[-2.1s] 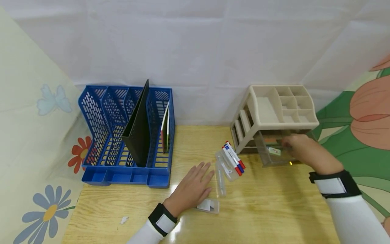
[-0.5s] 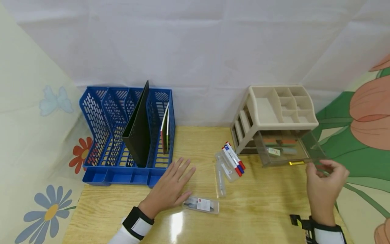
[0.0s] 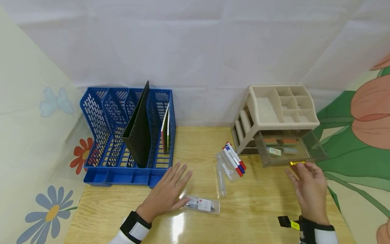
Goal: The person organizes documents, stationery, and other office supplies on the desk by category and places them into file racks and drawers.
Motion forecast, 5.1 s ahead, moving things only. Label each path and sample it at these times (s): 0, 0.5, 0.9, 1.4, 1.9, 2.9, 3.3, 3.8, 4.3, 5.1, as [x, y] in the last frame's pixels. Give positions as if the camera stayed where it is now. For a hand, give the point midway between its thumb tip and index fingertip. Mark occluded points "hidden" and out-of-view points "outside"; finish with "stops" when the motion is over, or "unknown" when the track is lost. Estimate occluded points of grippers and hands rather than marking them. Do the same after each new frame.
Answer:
top translucent drawer with gold handle: [291, 148] [289, 146] [286, 140] [282, 136] stops
middle translucent drawer with gold handle: hidden hidden [264, 146] [264, 146] [264, 146] [273, 144] [275, 147] [278, 154] stops
left hand: [199, 186] [196, 187] [197, 189] [198, 190] [198, 187] [205, 178] [208, 175] [212, 174] [212, 175] [215, 177]
right hand: [311, 163] [309, 159] [302, 148] [297, 138] [296, 135] [284, 147] [290, 156] [296, 169] [298, 174] [273, 178]

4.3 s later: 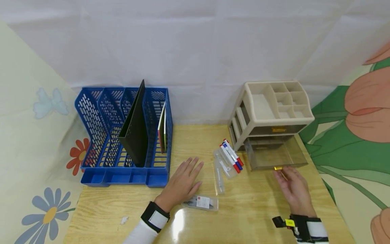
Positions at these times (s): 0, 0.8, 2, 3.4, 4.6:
white marker with red cap: [233, 152] [233, 152] [233, 151] [218, 163] [200, 177]
left hand: [210, 173] [213, 175] [217, 174] [207, 160] [203, 159]
right hand: [294, 170] [270, 174] [247, 158] [233, 174] [209, 183]

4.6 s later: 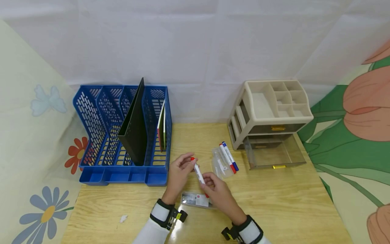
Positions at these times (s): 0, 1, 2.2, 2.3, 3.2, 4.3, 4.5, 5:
white marker with red cap: [200, 176] [256, 158] [257, 149] [256, 149] [249, 152] stops
left hand: [203, 158] [195, 166] [197, 183] [197, 182] [196, 177] [202, 168] [205, 168] [207, 169]
right hand: [209, 182] [267, 162] [266, 152] [264, 152] [259, 151] [240, 159] stops

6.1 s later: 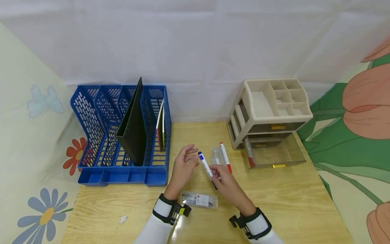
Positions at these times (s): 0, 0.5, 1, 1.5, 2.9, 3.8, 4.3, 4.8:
white marker with blue cap: [208, 169] [203, 177] [216, 172] [252, 158] [262, 147] stops
left hand: [205, 151] [207, 158] [205, 156] [204, 163] [200, 182] [196, 170] [199, 165] [204, 165]
right hand: [218, 173] [211, 179] [224, 174] [262, 162] [272, 150] [246, 153] [234, 159] [236, 160]

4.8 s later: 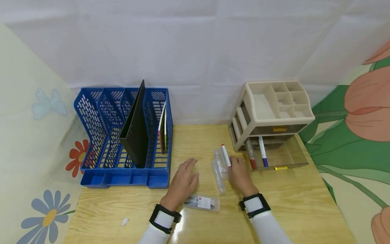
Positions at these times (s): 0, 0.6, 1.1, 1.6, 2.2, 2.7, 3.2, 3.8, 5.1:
white marker with red cap: [227, 157] [225, 161] [209, 171] [206, 174] [222, 168] [256, 156] [273, 152] [279, 145] [275, 148]
left hand: [205, 167] [206, 163] [206, 154] [209, 157] [207, 155] [202, 160] [200, 169] [198, 180] [203, 181]
right hand: [238, 162] [238, 166] [221, 177] [215, 180] [232, 174] [268, 164] [286, 159] [294, 153] [302, 162]

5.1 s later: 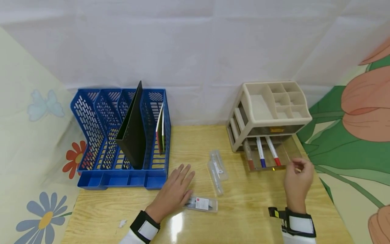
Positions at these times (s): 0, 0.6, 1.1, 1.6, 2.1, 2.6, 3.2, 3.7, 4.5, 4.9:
middle translucent drawer with gold handle: [274, 154] [274, 154] [271, 146] [268, 141] stops
bottom translucent drawer with gold handle: hidden hidden hidden [258, 148] [258, 148] [260, 147] [262, 153] [264, 158] stops
clear plastic compass case with white label: [200, 204] [200, 204] [200, 204] [200, 204] [200, 204] [200, 204] [200, 204] [200, 204] [200, 203] [199, 191]
right hand: [300, 162] [294, 167] [287, 153] [285, 141] unknown

